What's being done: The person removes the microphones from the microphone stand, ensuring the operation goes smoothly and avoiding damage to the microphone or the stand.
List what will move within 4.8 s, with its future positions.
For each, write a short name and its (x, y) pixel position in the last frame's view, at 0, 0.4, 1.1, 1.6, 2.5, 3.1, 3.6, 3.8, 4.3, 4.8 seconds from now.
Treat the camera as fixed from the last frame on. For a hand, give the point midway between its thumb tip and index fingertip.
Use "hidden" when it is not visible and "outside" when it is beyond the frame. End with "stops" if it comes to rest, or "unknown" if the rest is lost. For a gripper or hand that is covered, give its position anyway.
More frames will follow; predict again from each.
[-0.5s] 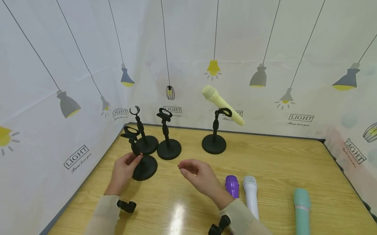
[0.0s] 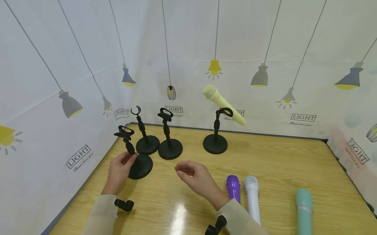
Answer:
pale yellow microphone: (224, 104) (224, 104) (224, 104) (224, 104) (224, 104) (224, 104) (224, 105) (224, 105) (224, 106) (221, 111)
left hand: (139, 151) (138, 155) (161, 161) (182, 156) (204, 139) (211, 132) (214, 126) (216, 125) (216, 126) (214, 131)
right hand: (177, 167) (179, 167) (195, 157) (213, 147) (232, 134) (242, 124) (242, 122) (241, 121) (240, 123) (240, 130)

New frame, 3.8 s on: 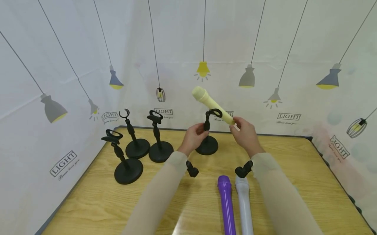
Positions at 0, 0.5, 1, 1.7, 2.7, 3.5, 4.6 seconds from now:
black microphone stand: (207, 131) (206, 132) (204, 137) (201, 149) (196, 170) (195, 173) (198, 179)
pale yellow microphone: (214, 106) (214, 107) (211, 112) (206, 122) (202, 142) (200, 146) (203, 151)
left hand: (207, 126) (207, 127) (205, 132) (201, 142) (197, 162) (198, 164) (202, 170)
right hand: (230, 121) (230, 123) (230, 130) (229, 143) (229, 162) (222, 155) (200, 149)

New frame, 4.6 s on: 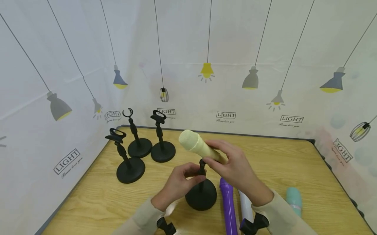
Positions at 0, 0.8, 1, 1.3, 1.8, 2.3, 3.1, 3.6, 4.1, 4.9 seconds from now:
pale yellow microphone: (208, 151) (204, 148) (200, 146) (192, 143) (185, 136) (190, 134) (230, 145) (247, 167) (257, 189) (260, 205)
right hand: (204, 150) (198, 145) (193, 142) (188, 140) (178, 133) (184, 131) (221, 136) (239, 152) (250, 169) (256, 185)

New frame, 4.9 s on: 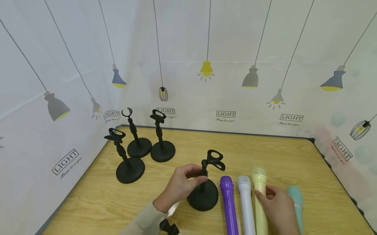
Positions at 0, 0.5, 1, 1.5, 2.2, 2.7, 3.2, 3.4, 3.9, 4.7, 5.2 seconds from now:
black microphone stand: (204, 179) (204, 179) (204, 179) (203, 178) (203, 178) (203, 178) (203, 178) (203, 178) (203, 180) (201, 179) (186, 173)
left hand: (207, 172) (207, 172) (207, 172) (206, 177) (206, 180) (206, 180) (206, 179) (204, 179) (206, 181) (204, 179) (190, 173)
right hand: (257, 184) (258, 191) (260, 186) (228, 179) (201, 170) (200, 169) (198, 168) (194, 168) (199, 171) (203, 171) (197, 170)

